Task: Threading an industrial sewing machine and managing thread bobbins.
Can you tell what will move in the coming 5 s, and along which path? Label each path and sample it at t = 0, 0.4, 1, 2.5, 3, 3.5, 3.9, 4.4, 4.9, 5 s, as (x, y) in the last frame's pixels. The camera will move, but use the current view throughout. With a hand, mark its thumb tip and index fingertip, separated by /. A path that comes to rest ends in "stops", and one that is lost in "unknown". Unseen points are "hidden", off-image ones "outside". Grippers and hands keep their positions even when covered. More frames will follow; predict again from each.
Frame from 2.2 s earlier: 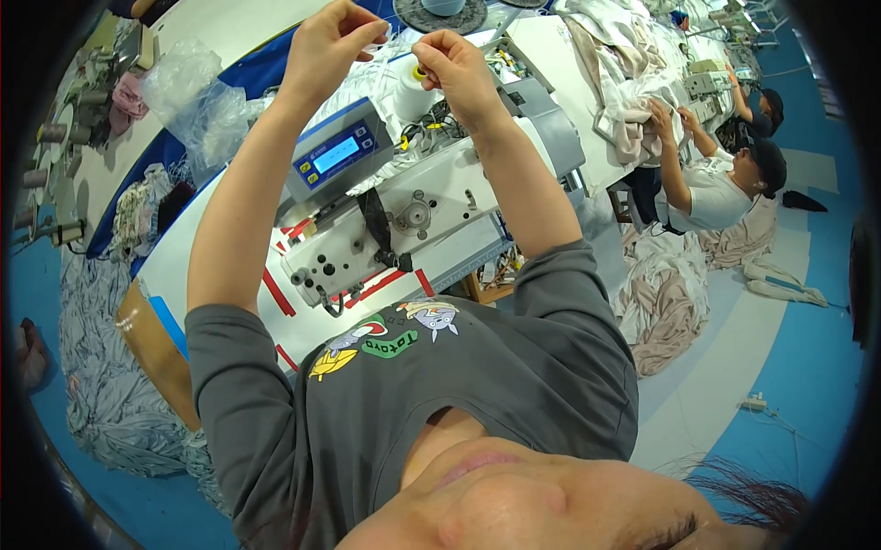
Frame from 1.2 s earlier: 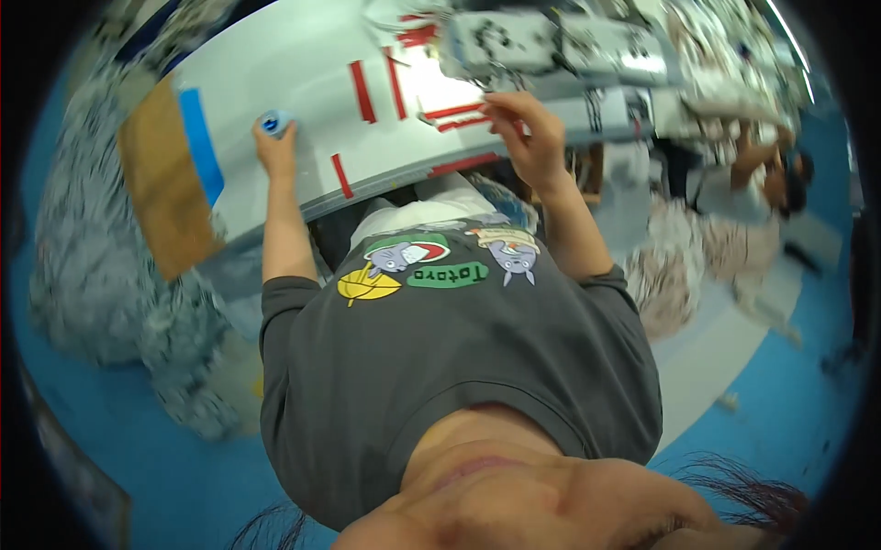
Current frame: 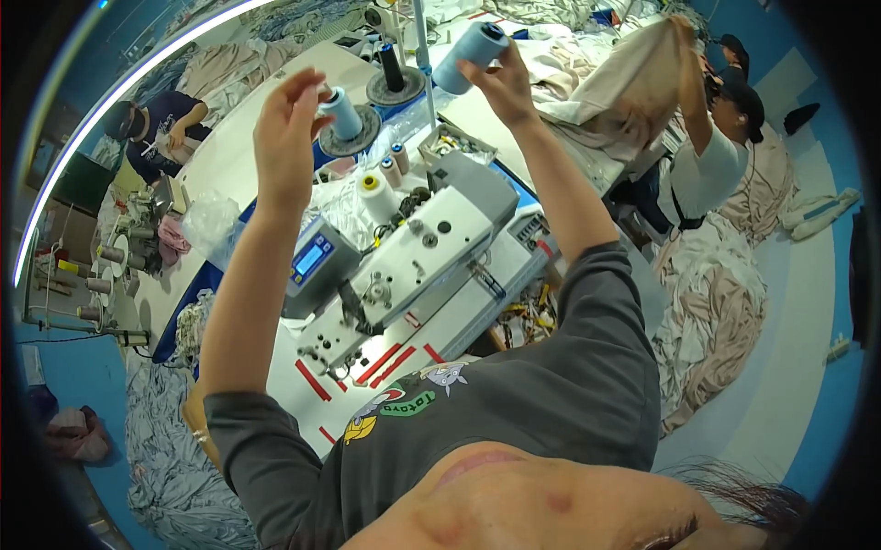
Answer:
light blue thread cone: (469, 58) (412, 10) (378, 42) (383, 56) stops
left hand: (311, 94)/(312, 75) (350, 26)/(339, 23) (352, 44)/(353, 46) (350, 53)/(348, 54) (373, 64)/(374, 68) (383, 76)/(387, 82) (371, 77)/(371, 79) (333, 51)/(331, 53) (333, 24)/(325, 13) (341, 38)/(338, 37)
right hand: (458, 66)/(476, 39) (403, 20)/outside (368, 60)/(385, 35) (396, 67)/(399, 61) (405, 79)/(411, 72) (396, 96)/(398, 91) (374, 68)/(360, 53) (359, 49)/(355, 49) (368, 41)/(366, 36) (369, 41)/(367, 36)

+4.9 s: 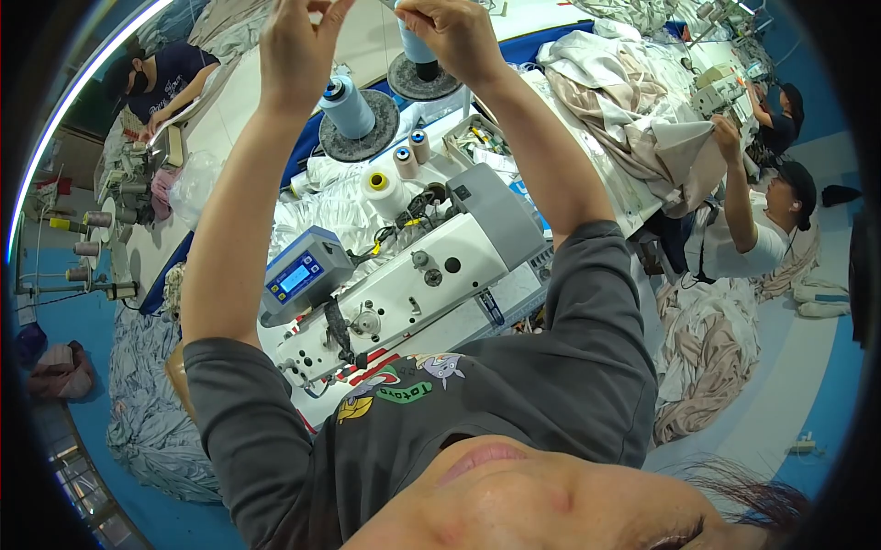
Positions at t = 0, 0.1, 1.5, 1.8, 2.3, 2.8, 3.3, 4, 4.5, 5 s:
left hand: outside (363, 8)/(361, 4) (369, 15)/(376, 18) (382, 22)/(380, 23) (387, 28)/(383, 24) (376, 23)/(377, 22) (388, 30)/(392, 27) (391, 30)/(394, 28) (401, 31)/(407, 30) (393, 32)/(394, 32)
right hand: (404, 14)/(403, 7) (405, 13)/(404, 7) (417, 8)/(421, 6) (420, 7)/(427, 3) (434, 15)/(428, 11) (430, 12)/(430, 8) (425, 10)/(425, 6) outside (424, 32)/(424, 33) (425, 38)/(426, 37)

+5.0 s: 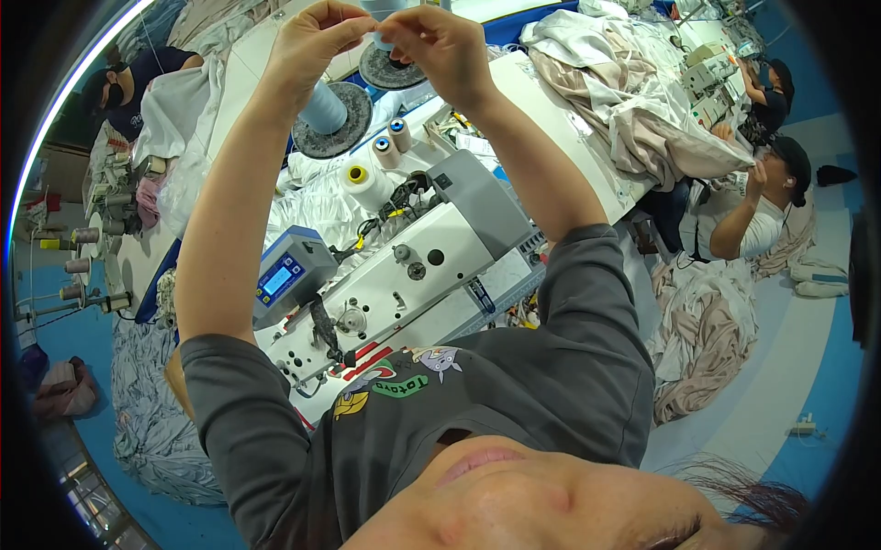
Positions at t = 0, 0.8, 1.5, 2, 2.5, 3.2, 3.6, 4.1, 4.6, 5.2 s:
left hand: (358, 22)/(360, 21) (364, 23)/(364, 21) (359, 27)/(357, 24) (355, 27)/(352, 23) (353, 28)/(350, 24) (347, 29)/(345, 26) (356, 25)/(355, 22) (362, 32)/(356, 17) (312, 25)/outside outside
right hand: (390, 25)/(392, 24) (386, 26)/(374, 33) (386, 21)/(374, 31) (382, 22)/(371, 29) (373, 31)/(367, 37) (367, 28)/(364, 33) (383, 24)/(376, 29) (396, 5)/outside (339, 25)/(316, 6) outside

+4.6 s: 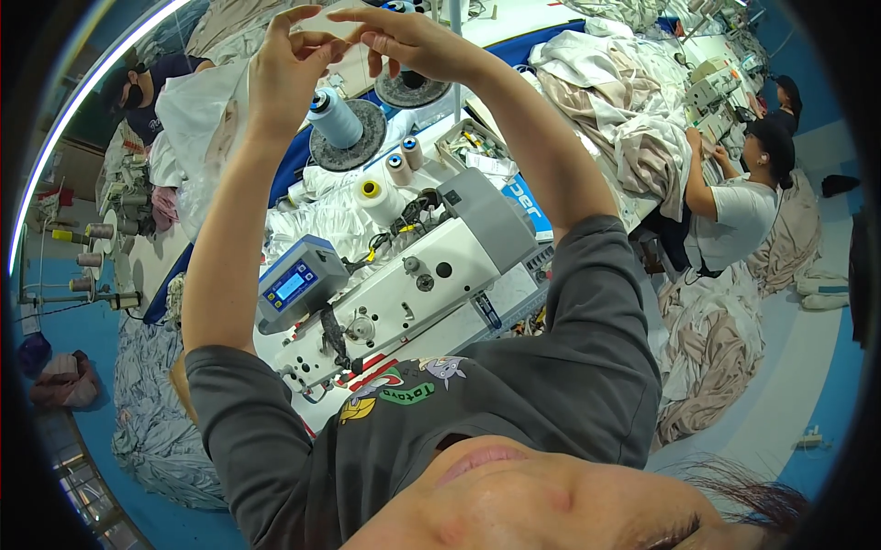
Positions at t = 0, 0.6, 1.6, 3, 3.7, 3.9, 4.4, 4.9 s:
left hand: (334, 43)/(321, 12) (318, 17)/(311, 10) (353, 30)/(356, 30) (375, 43)/(377, 42) (387, 47)/(377, 43) stops
right hand: (359, 44)/(339, 25) (390, 19)/(392, 17) (393, 18)/(396, 11) (404, 42)/(402, 50) (398, 42)/(392, 54) stops

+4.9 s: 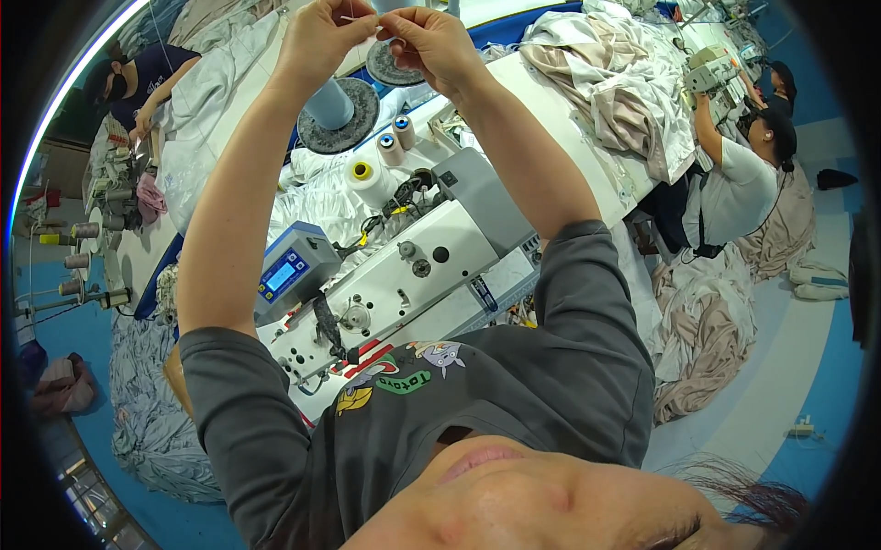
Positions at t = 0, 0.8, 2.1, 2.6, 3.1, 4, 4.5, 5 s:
left hand: (377, 19)/(365, 19) (381, 13)/(370, 16) (392, 419)/(394, 413) (401, 348)/(396, 341) (393, 330)/(388, 322) (374, 360)/(367, 353) (379, 449)/(378, 444) (394, 444)/(393, 437)
right hand: (388, 16)/(380, 26) (384, 14)/(374, 27) (404, 356)/(400, 352) (397, 349)/(392, 349) (395, 349)/(391, 350) (386, 348)/(384, 347) (385, 407)/(382, 405) (397, 449)/(397, 445)

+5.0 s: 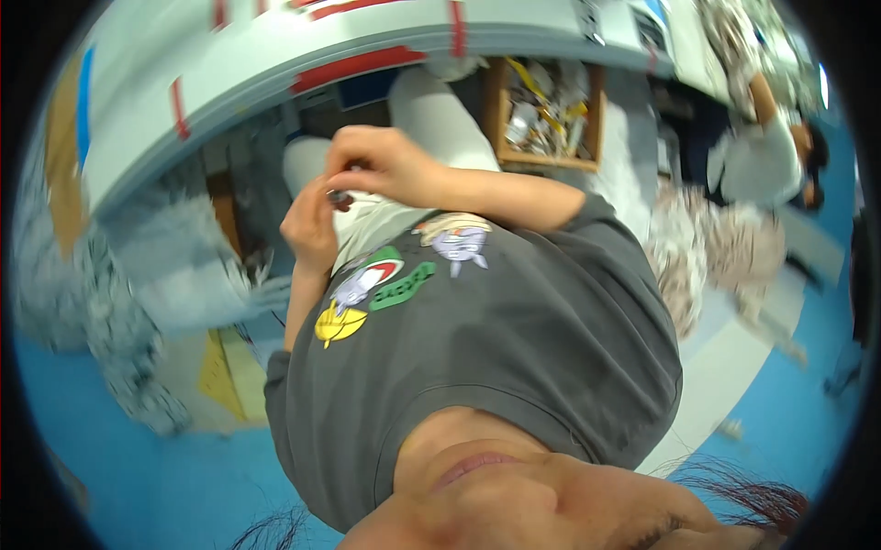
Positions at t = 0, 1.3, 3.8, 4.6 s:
small metal bobbin case: (340, 199) (337, 178) (398, 165) (337, 203)
left hand: (326, 191)/(330, 173) (335, 173)/(339, 160) (395, 173)/(403, 154) (344, 207)/(349, 194)
right hand: (337, 187)/(340, 178) (554, 148)/(553, 140) (472, 149)/(445, 153) (454, 153)/(450, 160)

